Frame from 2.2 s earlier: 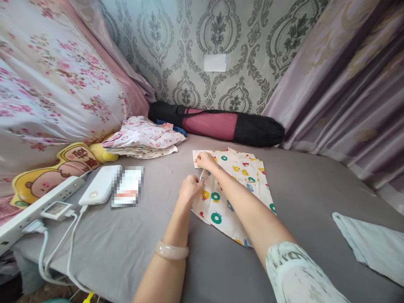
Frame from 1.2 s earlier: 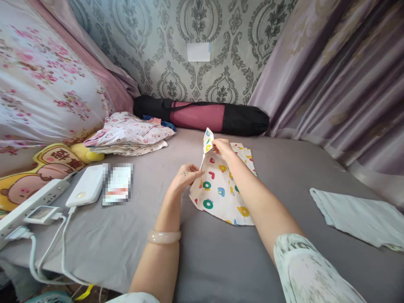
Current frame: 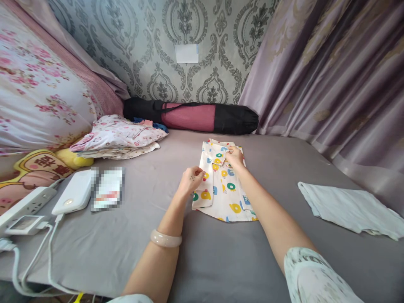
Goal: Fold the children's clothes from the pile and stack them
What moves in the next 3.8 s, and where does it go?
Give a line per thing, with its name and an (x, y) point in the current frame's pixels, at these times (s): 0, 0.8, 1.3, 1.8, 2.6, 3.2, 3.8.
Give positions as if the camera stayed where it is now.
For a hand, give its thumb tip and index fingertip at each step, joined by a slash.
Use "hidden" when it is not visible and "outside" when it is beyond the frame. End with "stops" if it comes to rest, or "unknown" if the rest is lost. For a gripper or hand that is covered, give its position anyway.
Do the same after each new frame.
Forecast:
left hand: (204, 173)/(204, 176) (214, 201)/(211, 175) (215, 181)/(213, 175) (213, 181)/(213, 175) (205, 172)/(208, 171) (198, 167)/(201, 168) (194, 165)/(197, 166)
right hand: (227, 153)/(226, 148) (202, 149)/(203, 144) (206, 147)/(208, 142) (206, 148)/(208, 144) (213, 144)/(214, 139) (214, 153)/(215, 147) (202, 165)/(204, 156)

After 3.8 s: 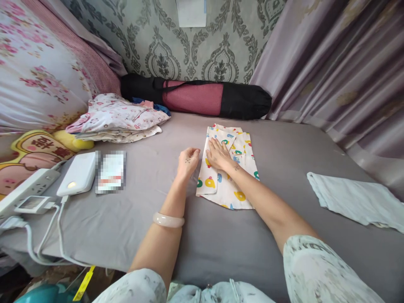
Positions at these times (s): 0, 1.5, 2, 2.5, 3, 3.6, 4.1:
white children's shirt with colorful letter print: (228, 167) (230, 166) (230, 166) (230, 166) (233, 168) (232, 168) (233, 159)
left hand: (198, 151)/(201, 152) (207, 163)/(213, 157) (226, 174)/(219, 161) (227, 185)/(219, 170) (209, 195)/(215, 197) (204, 188)/(214, 187) (208, 173)/(205, 175)
right hand: (207, 151)/(209, 141) (215, 183)/(213, 168) (240, 181)/(240, 167) (241, 189)/(241, 175) (263, 207)/(261, 208) (269, 202)/(253, 195) (261, 184)/(262, 190)

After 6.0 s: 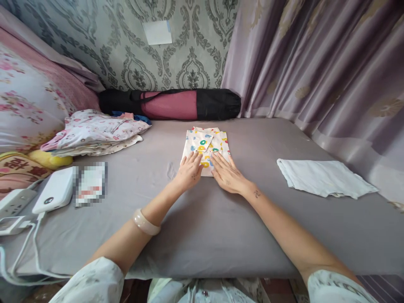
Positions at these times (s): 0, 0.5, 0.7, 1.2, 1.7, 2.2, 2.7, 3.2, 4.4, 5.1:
left hand: (201, 167)/(202, 156) (204, 157)/(200, 147) (204, 161)/(198, 153) (204, 158)/(198, 148) (204, 159)/(196, 150) (196, 158)/(190, 150) (194, 157)/(185, 150) (204, 164)/(201, 157) (208, 166)/(207, 163) (185, 170)/(186, 174)
right hand: (213, 172)/(209, 159) (208, 158)/(208, 146) (207, 163)/(208, 152) (212, 157)/(214, 146) (212, 159)/(214, 149) (218, 156)/(221, 148) (221, 156)/(224, 147) (208, 165)/(206, 156) (221, 163)/(218, 164) (235, 169)/(234, 174)

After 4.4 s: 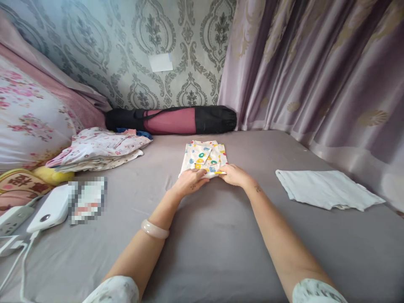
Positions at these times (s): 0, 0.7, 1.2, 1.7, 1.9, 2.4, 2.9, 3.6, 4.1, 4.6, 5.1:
white children's shirt with colorful letter print: (205, 161) (204, 166) (204, 178) (204, 174) stops
left hand: (206, 179)/(205, 176) (182, 183)/(184, 187) (180, 177)/(180, 175) (184, 159)/(184, 161) (185, 164)/(185, 167) (185, 164)/(184, 166) (184, 162)/(181, 162) (203, 168)/(202, 162) (201, 166)/(201, 161) (201, 171)/(198, 164) (203, 168)/(203, 162)
right hand: (219, 175)/(216, 176) (232, 180)/(231, 185) (230, 180)/(227, 180) (225, 163)/(225, 167) (225, 163)/(226, 167) (225, 164)/(227, 165) (226, 160)/(230, 162) (207, 169)/(205, 161) (208, 169)/(206, 160) (204, 173)/(203, 163) unknown

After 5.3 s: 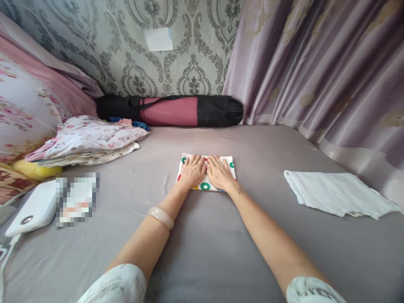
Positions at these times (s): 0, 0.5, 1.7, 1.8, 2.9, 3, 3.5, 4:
left hand: (205, 165)/(204, 158) (200, 163)/(195, 156) (195, 166)/(195, 159) (194, 164)/(195, 158) (173, 150)/(178, 155) (172, 150)/(178, 155) (172, 150)/(178, 153) (187, 155)/(186, 148)
right hand: (209, 167)/(208, 158) (213, 165)/(217, 158) (210, 169)/(213, 160) (209, 166)/(211, 159) (189, 166)/(195, 157) (186, 165)/(191, 155) (177, 168)/(179, 156) (194, 163)/(196, 153)

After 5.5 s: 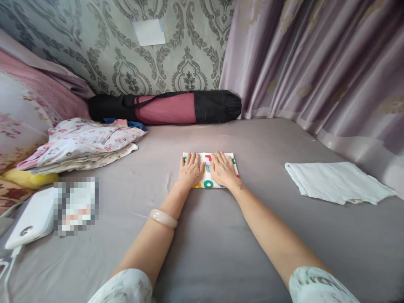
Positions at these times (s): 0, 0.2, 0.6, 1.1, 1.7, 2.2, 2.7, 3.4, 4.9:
white children's shirt with colorful letter print: (209, 170) (209, 170) (209, 170) (209, 170) (210, 168) (211, 162) (211, 173) stops
left hand: (204, 163)/(199, 155) (197, 159)/(193, 151) (196, 159)/(194, 155) (194, 157)/(194, 155) (190, 153)/(192, 151) (182, 161)/(194, 158) (175, 193)/(194, 189) (209, 167)/(207, 158) (203, 163)/(199, 155)
right hand: (212, 163)/(212, 155) (220, 159)/(224, 151) (222, 158)/(223, 155) (221, 156)/(221, 155) (226, 152)/(223, 150) (240, 161)/(230, 160) (243, 188)/(228, 187) (211, 168)/(208, 158) (215, 164)/(216, 154)

